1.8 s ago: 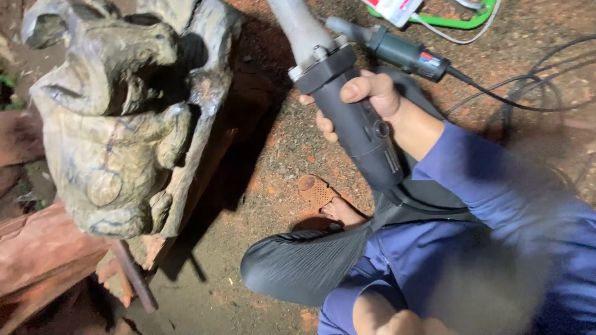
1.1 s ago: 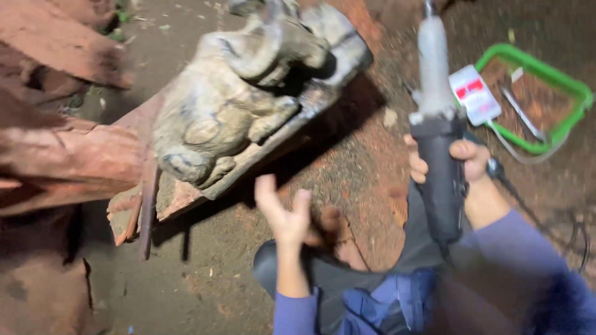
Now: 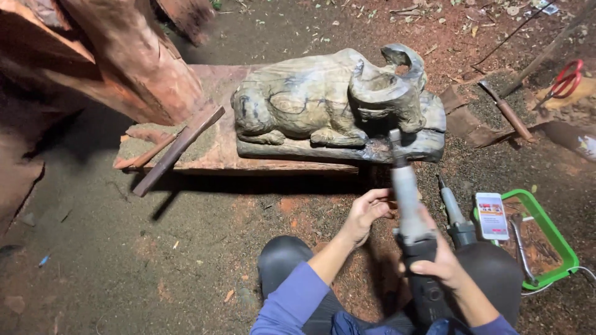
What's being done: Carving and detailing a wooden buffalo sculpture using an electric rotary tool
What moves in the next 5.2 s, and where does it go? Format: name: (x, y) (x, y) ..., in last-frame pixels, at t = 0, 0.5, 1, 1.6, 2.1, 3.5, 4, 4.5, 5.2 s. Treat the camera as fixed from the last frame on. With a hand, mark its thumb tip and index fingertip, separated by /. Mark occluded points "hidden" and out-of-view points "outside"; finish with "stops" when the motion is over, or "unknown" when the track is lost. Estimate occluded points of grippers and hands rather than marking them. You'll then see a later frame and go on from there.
black and silver electric rotary tool: (418, 247) (387, 235) (389, 222) (409, 229) (405, 220) (432, 182) (421, 167) (425, 162) (433, 162)
left hand: (385, 206)/(390, 192) (358, 176)/(359, 176) (348, 169)/(354, 165) (366, 172)/(374, 161) (357, 167)/(372, 151) (361, 146)/(368, 149) (353, 136)/(360, 137) (352, 134)/(360, 135) (357, 134)/(367, 134)
right hand: (416, 272)/(417, 209) (421, 286)/(404, 236) (423, 266)/(413, 224) (460, 290)/(453, 242) (451, 281)/(448, 238) (503, 226)/(483, 178) (495, 198)/(470, 154) (502, 191)/(476, 147) (516, 193)/(489, 149)

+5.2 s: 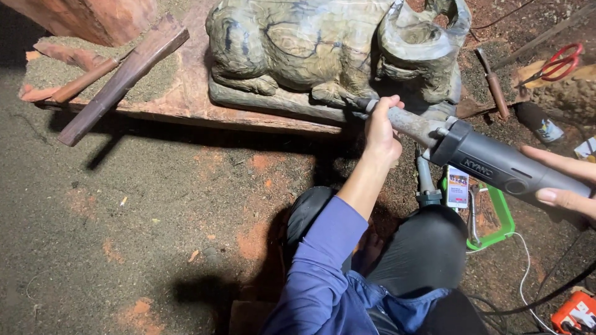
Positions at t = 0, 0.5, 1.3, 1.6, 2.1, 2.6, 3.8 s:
black and silver electric rotary tool: (466, 150) (468, 149) (472, 144) (476, 145) (459, 138) (457, 131) (465, 139)
left hand: (391, 99)/(398, 101) (393, 98)/(399, 101) (394, 98)/(402, 100) (398, 98)/(407, 102) (380, 88)/(389, 89) (379, 85)/(388, 87) (387, 90)/(397, 87)
right hand: (541, 199)/(525, 148) (547, 194)/(531, 145) (556, 192)/(539, 141) (563, 193)/(548, 141) (540, 196)/(528, 137) (539, 185)/(528, 126) (550, 192)/(539, 133)

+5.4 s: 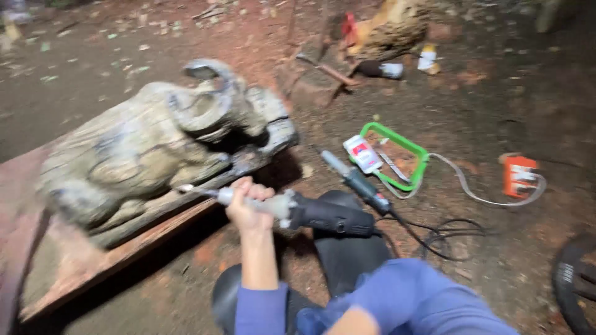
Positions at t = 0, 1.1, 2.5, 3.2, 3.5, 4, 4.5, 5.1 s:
black and silver electric rotary tool: (300, 211) (252, 133) (249, 162) (240, 276) (247, 268) (246, 262) (246, 263) (272, 266)
left hand: (245, 184)/(244, 179) (179, 150)/(185, 142) (189, 157)/(194, 152) (204, 203)/(207, 199) (219, 197)/(222, 199) (220, 194)/(221, 196) (223, 198)/(224, 202) (234, 205)/(232, 198)

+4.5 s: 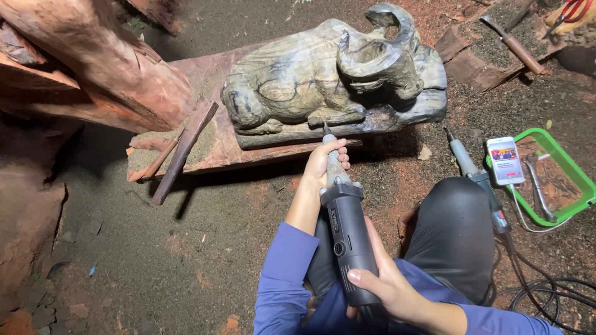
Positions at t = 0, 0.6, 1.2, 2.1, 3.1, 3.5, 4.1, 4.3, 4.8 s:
black and silver electric rotary tool: (344, 207) (364, 221) (372, 213) (375, 208) (384, 208) (381, 203) (388, 205) (378, 202) (381, 202)
left hand: (341, 142)/(340, 146) (349, 152)/(348, 145) (348, 154)/(352, 142) (353, 149)/(352, 136) (363, 148)/(359, 137) (356, 147)/(354, 137) (373, 146)/(370, 137) (354, 149)/(352, 138) (360, 148)/(358, 139)
right hand: (352, 275)/(360, 213) (388, 295)/(384, 229) (389, 248)/(384, 222) (393, 245)/(386, 221) (397, 241)/(392, 217) (398, 234)/(393, 213) (398, 236)/(397, 216) (394, 232)/(391, 210) (395, 233)/(393, 212)

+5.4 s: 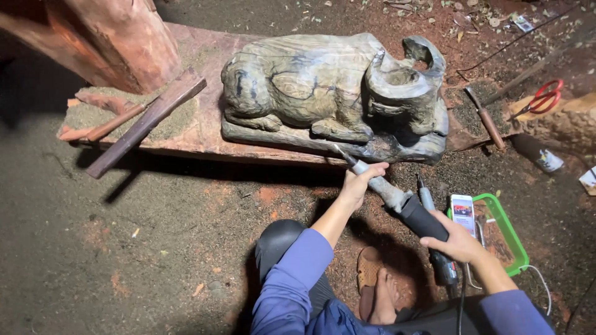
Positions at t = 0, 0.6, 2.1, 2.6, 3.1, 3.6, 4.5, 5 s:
black and silver electric rotary tool: (412, 211) (415, 207) (435, 193) (433, 192) (432, 194) (434, 195) (401, 216) (315, 207)
left hand: (385, 171)/(385, 163) (376, 166)/(382, 165) (383, 155)/(393, 137) (382, 155)/(391, 136) (381, 156)/(391, 136) (383, 156)/(392, 136) (370, 168)/(376, 152) (301, 159)/(295, 154)
right hand: (419, 243)/(423, 214) (428, 236)/(429, 208) (466, 234)/(460, 183) (463, 233)/(458, 182) (460, 234)/(456, 183) (461, 234)/(456, 184) (417, 269)/(420, 213) (320, 255)/(324, 222)

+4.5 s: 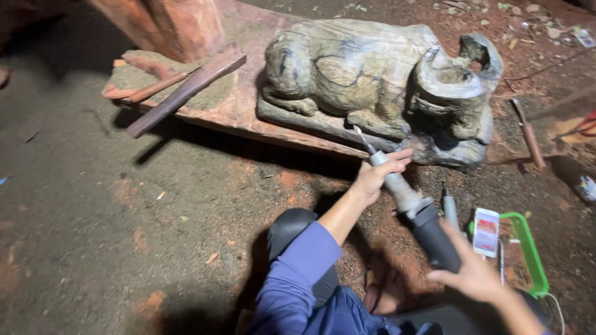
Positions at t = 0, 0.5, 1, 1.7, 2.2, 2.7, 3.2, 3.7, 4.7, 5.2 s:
black and silver electric rotary tool: (424, 221) (333, 201) (322, 192) (332, 196) (363, 162) (358, 161) (363, 160) (370, 163) (362, 156) (378, 161)
left hand: (399, 168)/(407, 154) (327, 150)/(321, 145) (314, 140)/(309, 140) (326, 146)/(326, 144) (318, 120)/(337, 114) (314, 117)/(332, 114) (319, 118)/(335, 115) (324, 119)/(343, 115) (316, 117)/(335, 114) (329, 121)/(339, 121)
right hand: (431, 277)/(442, 221) (332, 248)/(340, 217) (322, 235)/(328, 209) (333, 236)/(342, 206) (399, 215)/(391, 169) (392, 214)/(385, 167) (397, 215)/(391, 167) (406, 215)/(400, 168) (403, 210)/(391, 162) (423, 217)/(409, 168)

